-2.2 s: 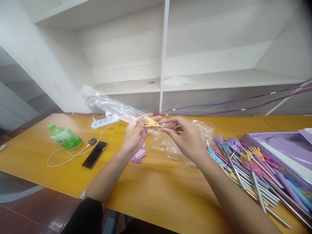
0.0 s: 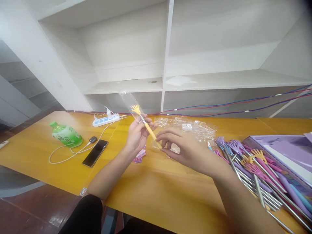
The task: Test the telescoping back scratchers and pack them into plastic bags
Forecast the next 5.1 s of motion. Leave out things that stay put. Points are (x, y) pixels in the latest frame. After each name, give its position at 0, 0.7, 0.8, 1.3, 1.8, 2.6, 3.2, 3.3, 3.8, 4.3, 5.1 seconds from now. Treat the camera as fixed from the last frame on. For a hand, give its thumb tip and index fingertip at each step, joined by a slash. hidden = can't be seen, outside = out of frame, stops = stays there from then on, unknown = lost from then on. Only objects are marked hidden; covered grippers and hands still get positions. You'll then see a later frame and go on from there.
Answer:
yellow hand-shaped back scratcher: (146, 124) (155, 105) (155, 104) (162, 104) (153, 105) (145, 108) (149, 109) (149, 109) (150, 109) (151, 109) (154, 110)
clear plastic bag: (141, 118) (153, 100) (153, 98) (163, 96) (154, 100) (143, 104) (145, 101) (145, 101) (146, 101) (149, 103) (151, 102)
left hand: (149, 122)/(146, 117) (166, 134)/(169, 126) (166, 135)/(168, 125) (160, 131)/(166, 126) (156, 123)/(158, 116) (154, 124)/(153, 113) (159, 128)/(161, 122) (160, 128)/(161, 123) (163, 136)/(162, 124) (165, 132)/(167, 127) (163, 132)/(168, 129)
right hand: (163, 148)/(156, 144) (165, 132)/(161, 134) (164, 133)/(161, 134) (161, 135)/(156, 132) (154, 148)/(153, 139) (159, 143)/(155, 145) (162, 133)/(161, 134) (162, 133)/(162, 134) (162, 133)/(162, 133) (160, 131)/(162, 124) (164, 127)/(164, 136)

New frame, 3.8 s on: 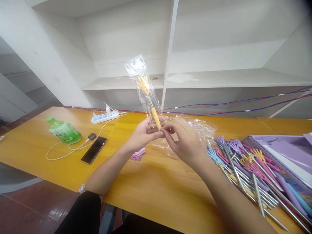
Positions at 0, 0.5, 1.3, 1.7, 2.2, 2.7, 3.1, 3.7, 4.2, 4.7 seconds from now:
yellow hand-shaped back scratcher: (152, 105) (153, 106) (156, 106) (156, 106) (157, 106) (172, 115) (174, 113) (166, 108) (167, 108) (143, 131)
clear plastic bag: (148, 97) (150, 100) (152, 99) (153, 99) (154, 100) (171, 110) (174, 107) (165, 103) (167, 99) (141, 124)
left hand: (165, 134)/(163, 121) (167, 130)/(169, 124) (165, 130)/(170, 127) (165, 128)/(170, 125) (165, 126)/(171, 123) (172, 137)/(171, 139) (173, 134)/(161, 145) (166, 129)/(161, 140) (163, 129)/(162, 139) (142, 108)/(147, 106)
right hand: (164, 131)/(164, 131) (161, 129)/(163, 121) (166, 125)/(165, 134) (168, 123)/(161, 130) (172, 124)/(162, 123) (170, 118)/(170, 124) (172, 117)/(171, 123) (164, 134)/(165, 128) (169, 129)/(168, 131) (150, 149)/(149, 151)

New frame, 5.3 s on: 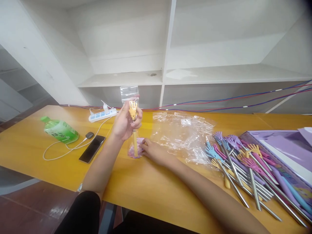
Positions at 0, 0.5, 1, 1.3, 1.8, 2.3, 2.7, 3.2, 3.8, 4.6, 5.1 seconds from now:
yellow hand-shaped back scratcher: (135, 129) (138, 132) (138, 131) (137, 132) (137, 131) (143, 135) (151, 148) (155, 148) (158, 151) (161, 150) (161, 149)
clear plastic bag: (134, 124) (138, 126) (138, 125) (137, 126) (138, 126) (144, 130) (153, 141) (157, 144) (159, 146) (163, 146) (162, 146)
small pink label card: hidden hidden hidden hidden (141, 144) (167, 114) (158, 128) (166, 120) (173, 112) (176, 117) (174, 116)
left hand: (130, 96)/(142, 99) (138, 102)/(149, 102) (137, 101)/(148, 102) (135, 100)/(148, 104) (138, 103)/(149, 104) (144, 106)/(156, 111) (156, 116)/(170, 119) (159, 120)/(176, 130) (165, 127)/(173, 116) (170, 129)/(174, 124) (169, 127)/(174, 126)
right hand: (141, 153)/(140, 150) (141, 151)/(141, 150) (140, 150)/(141, 149) (141, 151)/(142, 149) (141, 149)/(142, 150) (167, 118)/(166, 121) (169, 132)/(166, 134) (175, 125)/(176, 132) (183, 119)/(181, 119) (182, 120)/(181, 123) (181, 119)/(181, 124)

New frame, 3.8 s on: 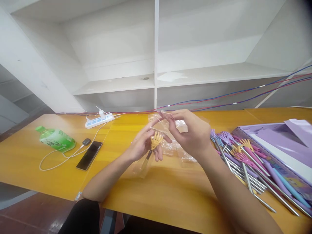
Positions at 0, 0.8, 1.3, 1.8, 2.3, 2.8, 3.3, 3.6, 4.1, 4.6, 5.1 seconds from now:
yellow hand-shaped back scratcher: (150, 153) (154, 152) (155, 151) (154, 151) (154, 151) (156, 156) stops
clear plastic bag: (152, 148) (156, 148) (156, 147) (155, 148) (155, 148) (157, 152) stops
small pink label card: (161, 114) (166, 119) (164, 118) (163, 117) (163, 120) (166, 127) (166, 130) (165, 132) (161, 132) stops
left hand: (155, 129)/(163, 118) (162, 131)/(166, 126) (160, 129)/(166, 127) (160, 130)/(167, 127) (160, 130)/(166, 127) (162, 131)/(169, 133) (162, 131)/(169, 135) (164, 132)/(170, 134) (162, 130)/(166, 133) stops
right hand: (170, 120)/(169, 120) (172, 121)/(171, 124) (171, 121)/(172, 125) (170, 119)/(171, 123) (170, 122)/(172, 126) (176, 127)/(179, 134) (181, 128)/(179, 136) (173, 129)/(177, 134) (167, 128)/(163, 128) (166, 130)/(164, 131) (170, 130)/(160, 128)

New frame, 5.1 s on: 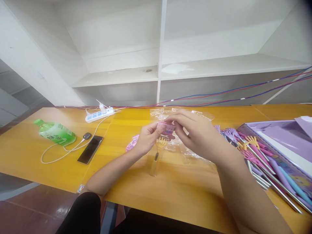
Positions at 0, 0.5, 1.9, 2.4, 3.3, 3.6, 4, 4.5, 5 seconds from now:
yellow hand-shaped back scratcher: (158, 153) (158, 153) (159, 148) (159, 147) (157, 145) (157, 144) (152, 144) (153, 145) (155, 143)
clear plastic bag: (159, 150) (159, 149) (160, 145) (160, 143) (158, 141) (157, 140) (153, 140) (154, 141) (156, 139)
small pink label card: (166, 129) (166, 130) (162, 124) (161, 122) (162, 122) (161, 122) (159, 123) (158, 124) (159, 120)
left hand: (165, 125)/(170, 129) (164, 126)/(168, 129) (167, 127)/(168, 133) (165, 128)/(165, 131) (162, 126)/(163, 128) (161, 125)/(162, 126) (163, 123)/(160, 128) (155, 120)/(160, 132) (156, 119)/(162, 125)
right hand: (176, 125)/(165, 124) (176, 125)/(165, 123) (172, 129)/(168, 132) (169, 130)/(170, 132) (162, 124)/(169, 130) (167, 125)/(172, 132) (164, 126)/(168, 133) (165, 127)/(170, 134) (167, 123)/(171, 131)

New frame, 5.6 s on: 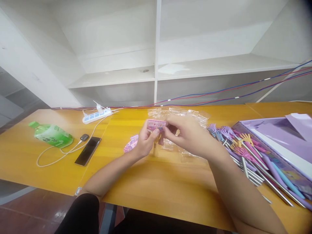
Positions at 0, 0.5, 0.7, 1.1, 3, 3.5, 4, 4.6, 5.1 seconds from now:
yellow hand-shaped back scratcher: (156, 144) (162, 140) (158, 139) (163, 136) hidden hidden hidden hidden hidden
clear plastic bag: (156, 140) (162, 135) (158, 135) (160, 129) hidden hidden hidden hidden hidden
small pink label card: (156, 126) (162, 121) (156, 120) (151, 107) hidden hidden hidden hidden hidden
pink hand-shaped back scratcher: (252, 162) (252, 162) (252, 162) (252, 162) (252, 162) (252, 162) (252, 162) (261, 161) (293, 137)
left hand: (160, 128)/(159, 127) (168, 143)/(167, 145) (162, 148)/(154, 149) (169, 142)/(166, 137) (186, 180)/(186, 184) stops
right hand: (164, 129)/(170, 135) (161, 130)/(170, 136) (156, 149)/(162, 145) (163, 152)/(165, 151) (287, 149)/(287, 152) (281, 153)/(280, 156) (281, 144)/(281, 147) (250, 155)/(260, 163) (272, 133)/(273, 137)

